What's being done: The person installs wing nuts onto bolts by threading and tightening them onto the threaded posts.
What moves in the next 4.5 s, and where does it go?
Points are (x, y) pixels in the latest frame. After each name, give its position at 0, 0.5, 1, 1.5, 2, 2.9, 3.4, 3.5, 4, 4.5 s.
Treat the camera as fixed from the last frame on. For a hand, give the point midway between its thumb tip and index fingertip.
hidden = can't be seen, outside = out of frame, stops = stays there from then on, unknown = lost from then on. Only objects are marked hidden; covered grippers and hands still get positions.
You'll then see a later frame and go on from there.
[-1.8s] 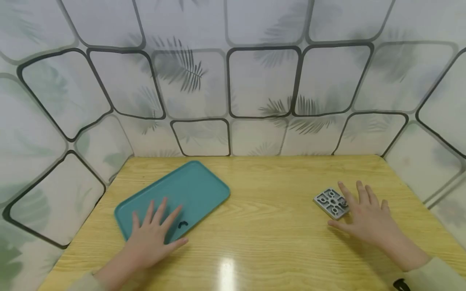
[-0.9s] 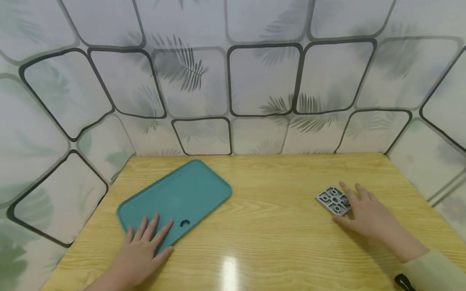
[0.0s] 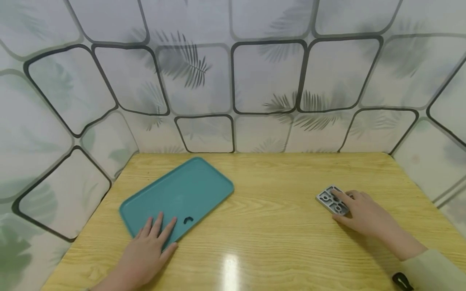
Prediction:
teal plastic tray: (177, 198) (171, 196) stops
square metal plate with bolt: (334, 200) (329, 202) (322, 202) (314, 203) (303, 203) (294, 203) (291, 202) stops
black wing nut: (188, 219) (188, 212) (193, 207) (193, 203) (192, 200) (197, 198) stops
left hand: (178, 232) (180, 226) (187, 221) (188, 218) (192, 214) (198, 212) (199, 213) (197, 213) (193, 231) (193, 235)
right hand: (332, 203) (326, 206) (319, 206) (310, 209) (301, 208) (293, 207) (290, 204) (292, 203) (300, 200) (299, 204)

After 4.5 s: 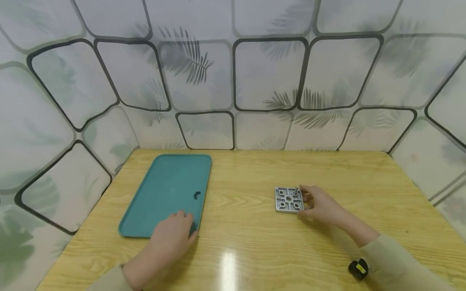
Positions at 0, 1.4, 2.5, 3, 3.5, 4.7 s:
square metal plate with bolt: (289, 199) (273, 197) (259, 189) stops
left hand: (193, 229) (194, 233) (199, 227) (201, 205) (199, 190) (193, 197)
right hand: (298, 200) (282, 199) (267, 189) stops

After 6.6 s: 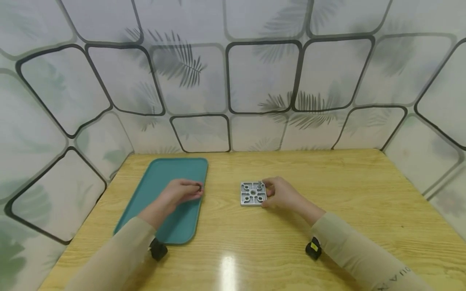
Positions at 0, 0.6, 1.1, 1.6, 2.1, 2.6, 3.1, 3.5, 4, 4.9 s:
black wing nut: (200, 188) (210, 182) (218, 182) (227, 183) (237, 181) (246, 176) (249, 174) (254, 175) (255, 175) (261, 178)
left hand: (201, 187) (210, 181) (219, 179) (226, 181) (237, 178) (245, 174) (248, 173) (252, 173) (254, 173) (260, 177)

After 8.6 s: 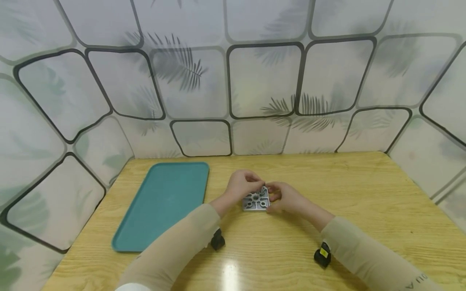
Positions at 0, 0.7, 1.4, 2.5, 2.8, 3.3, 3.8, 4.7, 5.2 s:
left hand: (263, 183) (261, 184) (262, 185) (264, 185) (264, 184) (265, 186) (266, 193) (268, 184) (260, 176)

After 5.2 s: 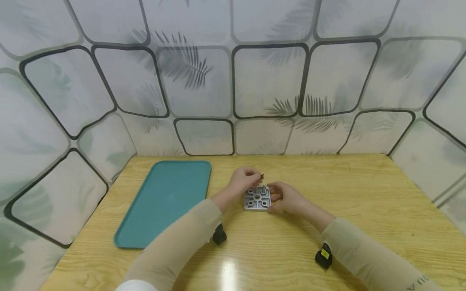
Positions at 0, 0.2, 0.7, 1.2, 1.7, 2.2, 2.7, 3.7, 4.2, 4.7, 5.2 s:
black wing nut: (262, 176) (262, 179) (263, 180) (265, 183) stops
left hand: (262, 176) (262, 178) (263, 180) (265, 183) stops

